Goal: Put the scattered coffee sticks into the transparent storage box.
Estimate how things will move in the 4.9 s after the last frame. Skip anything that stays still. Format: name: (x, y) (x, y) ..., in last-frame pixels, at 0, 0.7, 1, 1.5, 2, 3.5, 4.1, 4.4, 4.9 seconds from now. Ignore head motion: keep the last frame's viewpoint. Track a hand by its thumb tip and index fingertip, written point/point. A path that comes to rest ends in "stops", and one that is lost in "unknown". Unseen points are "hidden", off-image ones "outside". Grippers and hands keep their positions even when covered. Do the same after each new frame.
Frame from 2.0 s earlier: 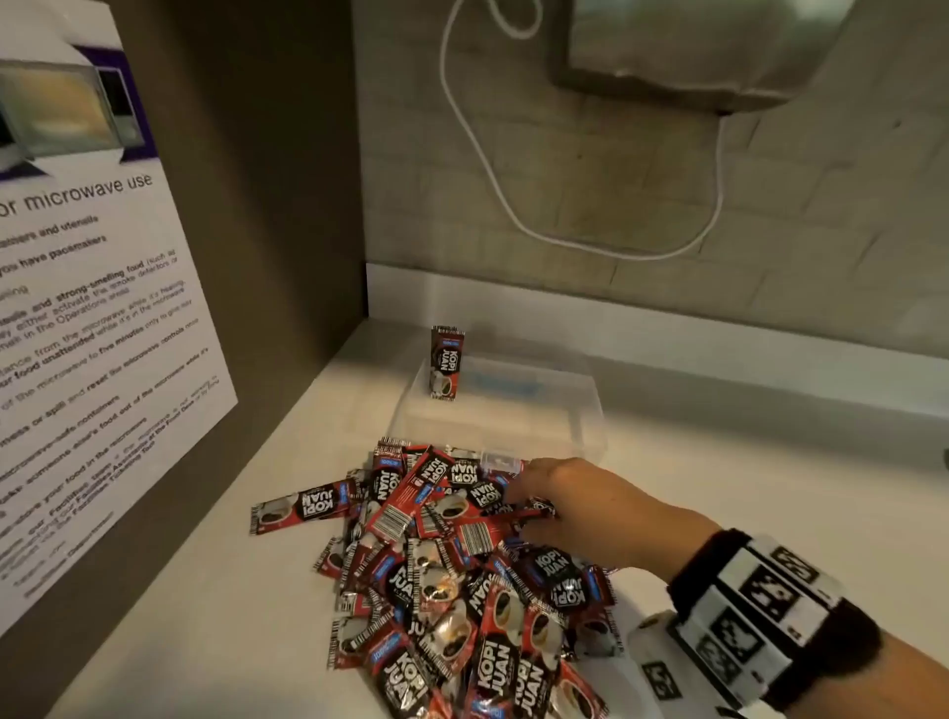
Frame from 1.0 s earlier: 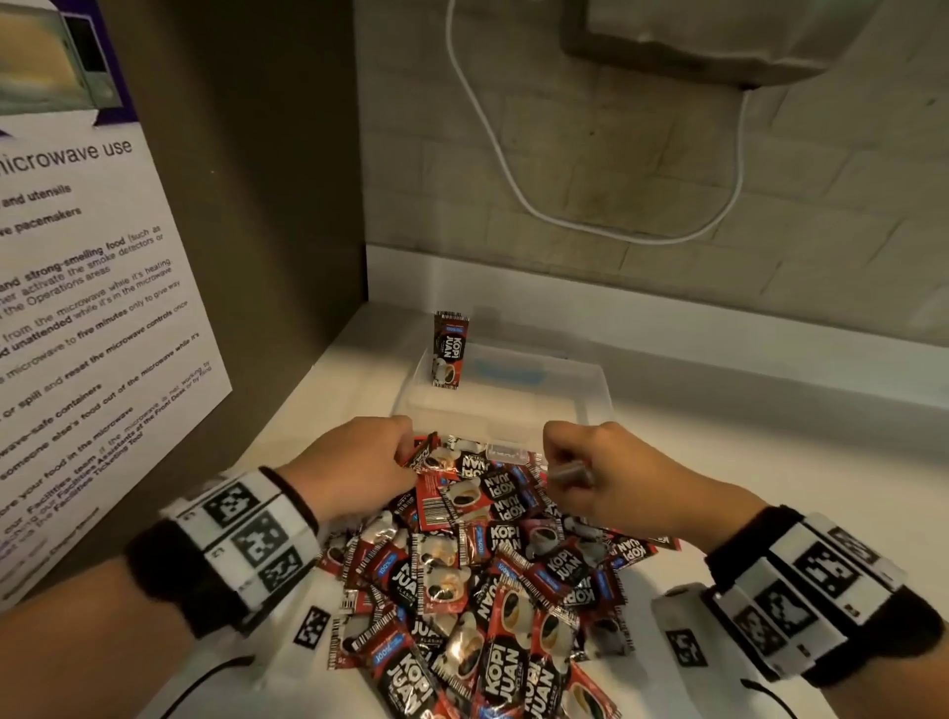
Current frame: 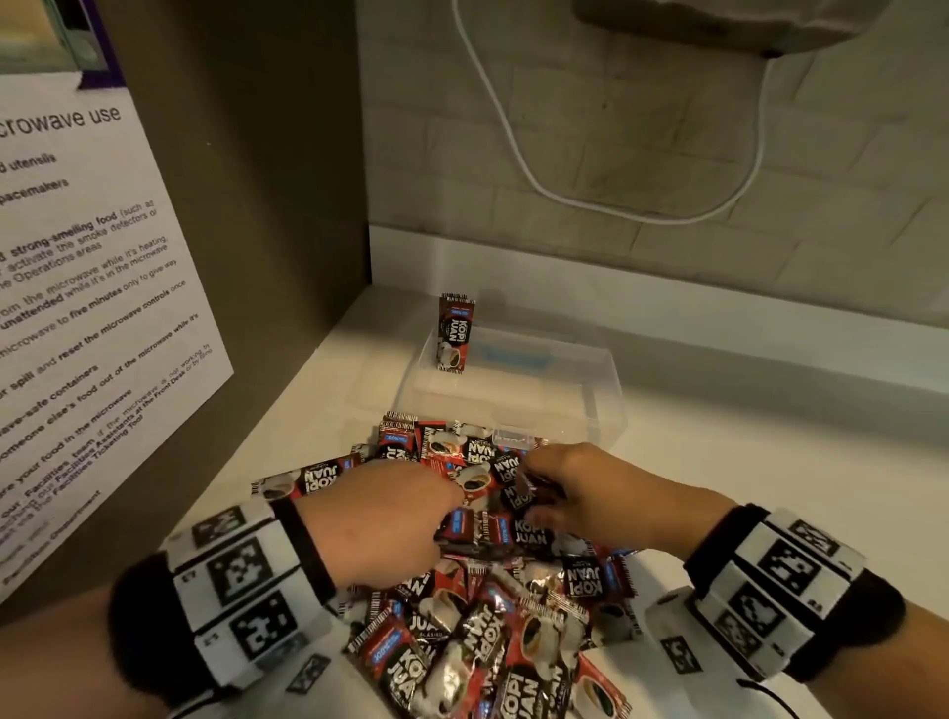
bunch of red-black coffee sticks: (529, 486) (535, 441) (518, 478) (512, 457) (529, 437) (572, 493) (645, 299) (608, 340) (600, 344)
small bunch of red-black coffee sticks: (457, 525) (447, 515) (419, 486) (376, 443) (330, 456) (444, 371) (558, 312) (583, 332) hidden
left hand: (437, 530)/(443, 527) (481, 566)/(452, 536) (476, 554)/(460, 515) (368, 453)/(387, 454) (330, 498)/(323, 459) (467, 413)/(462, 392) (565, 329)/(569, 315) (596, 356)/(571, 335) (602, 394)/(599, 383)
right hand: (524, 515)/(520, 495) (526, 462)/(503, 438) (501, 498)/(480, 471) (494, 479)/(490, 450) (522, 451)/(507, 433) (557, 526)/(568, 513) (632, 280)/(629, 270) (601, 321)/(594, 313) (581, 326)/(584, 321)

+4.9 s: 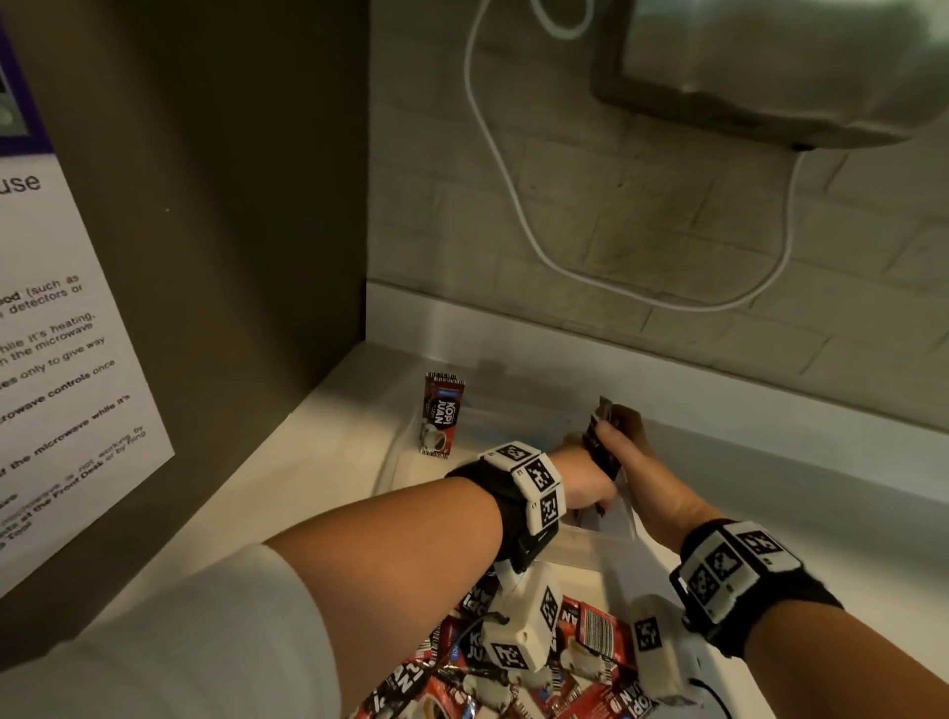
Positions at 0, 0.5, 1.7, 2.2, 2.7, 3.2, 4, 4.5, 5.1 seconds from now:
bunch of red-black coffee sticks: (602, 442) (611, 450) (592, 441) (599, 445) (599, 440) (581, 468) stops
small bunch of red-black coffee sticks: hidden hidden hidden hidden hidden hidden hidden (337, 461) (348, 532)
bunch of red-black coffee sticks: hidden hidden hidden hidden hidden hidden (553, 582) (478, 589) (505, 607)
left hand: (602, 499)/(599, 483) (606, 501)/(590, 456) (591, 467)/(573, 407) (602, 469)/(561, 398) (622, 447)/(557, 413) (574, 435)/(561, 407) (442, 587)/(390, 518) (352, 467)/(372, 457) (362, 562)/(326, 538)
right hand: (580, 425)/(585, 412) (589, 527)/(603, 416) (560, 501)/(571, 432) (562, 505)/(578, 431) (560, 515)/(577, 432) (627, 492)/(636, 450) (546, 600)/(552, 601) (465, 609)/(466, 584) (492, 683)/(483, 606)

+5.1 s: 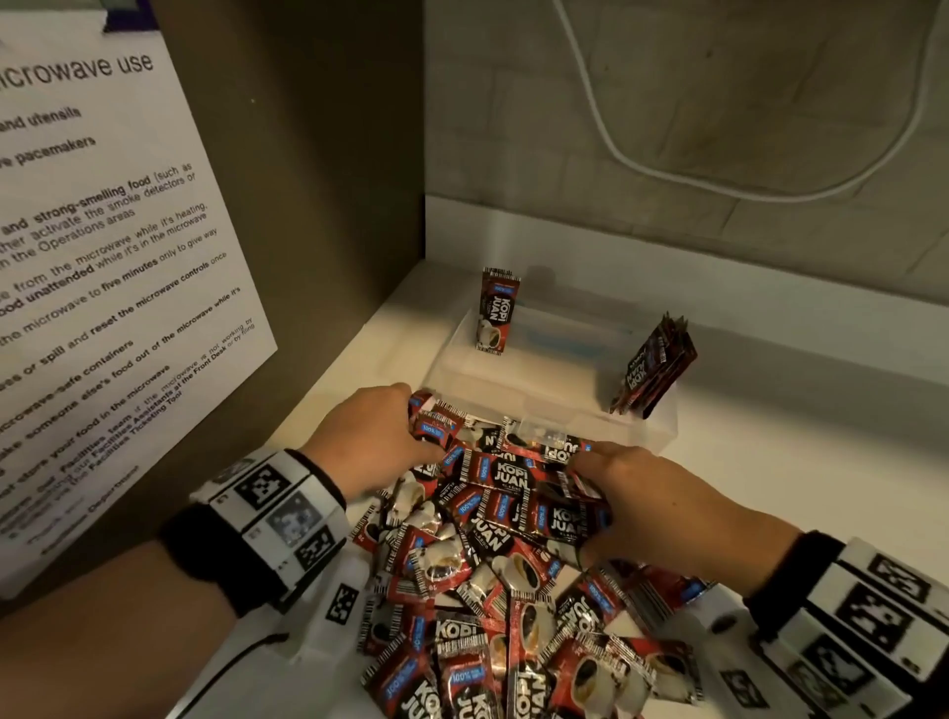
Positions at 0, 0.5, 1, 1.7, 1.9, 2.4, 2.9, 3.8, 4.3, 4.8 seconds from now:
small bunch of red-black coffee sticks: (433, 420) (471, 412) (514, 456) (437, 422) (436, 439) (504, 471) (538, 518) (601, 302) (620, 329) hidden
bunch of red-black coffee sticks: (581, 486) (605, 470) (568, 498) (545, 496) (546, 492) (654, 432) (656, 562) (693, 347) (685, 358) (661, 359)
left hand: (447, 446)/(414, 424) (470, 429)/(485, 430) (501, 470)/(512, 451) (454, 460)/(443, 427) (442, 477)/(426, 443) (490, 494)/(518, 485) (517, 530)/(524, 516) (624, 298)/(631, 284) (632, 350)/(630, 326) (668, 349)/(670, 371)
right hand: (571, 546)/(559, 486) (583, 492)/(590, 488) (566, 558)/(555, 496) (541, 551)/(542, 497) (551, 528)/(540, 497) (637, 462)/(622, 432) (674, 618)/(624, 546) (686, 310)/(676, 314) (698, 319)/(690, 292) (659, 325)/(673, 284)

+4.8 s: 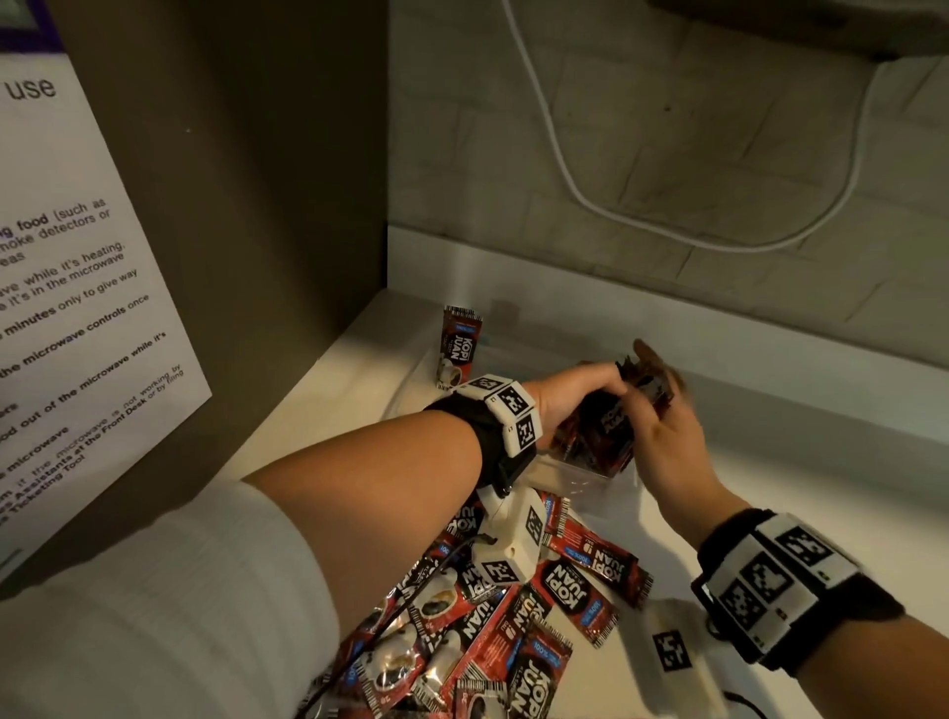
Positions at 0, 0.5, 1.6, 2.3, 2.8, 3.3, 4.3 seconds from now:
bunch of red-black coffee sticks: (623, 408) (625, 409) (627, 413) (612, 423) stops
left hand: (630, 398)/(631, 418) (654, 484)/(608, 411) (645, 457)/(617, 423) (589, 403)/(569, 357) (419, 613)/(442, 480) (411, 582)/(435, 490) (445, 489)/(437, 479)
right hand: (621, 375)/(634, 333) (607, 420)/(683, 344) (660, 347)/(648, 348) (678, 423)/(679, 433) (546, 665)/(514, 529) (545, 623)/(531, 577) (571, 627)/(562, 559)

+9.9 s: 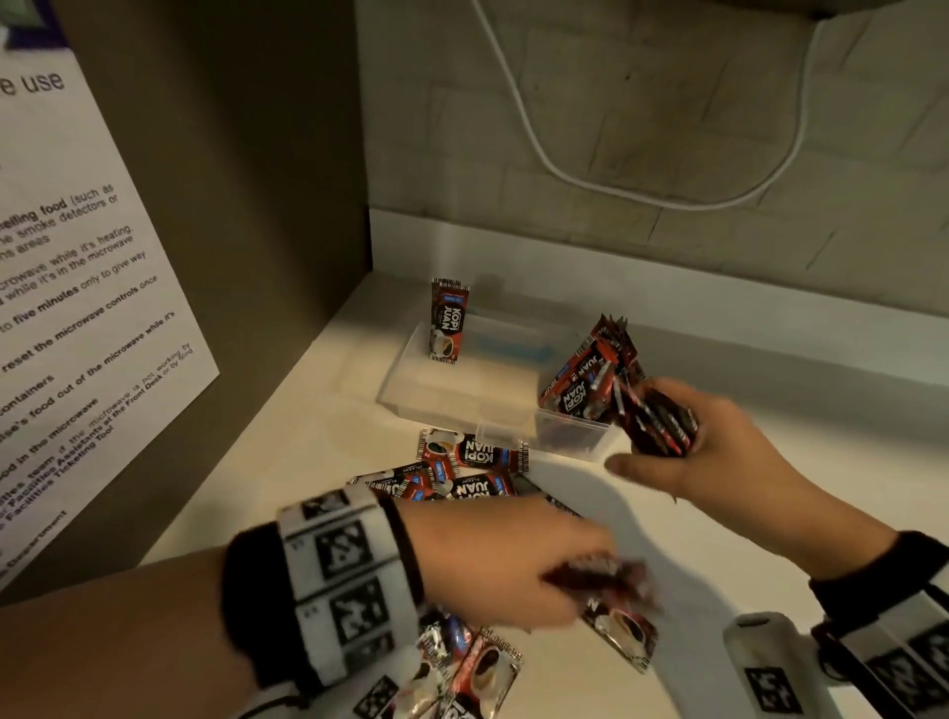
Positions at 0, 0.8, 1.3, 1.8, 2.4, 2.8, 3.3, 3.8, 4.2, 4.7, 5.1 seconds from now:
thick bunch of red-black coffee sticks: hidden (509, 350) (515, 296) (587, 373) (585, 377) (591, 379) (595, 379) (596, 378) (596, 378) (589, 375) (589, 375)

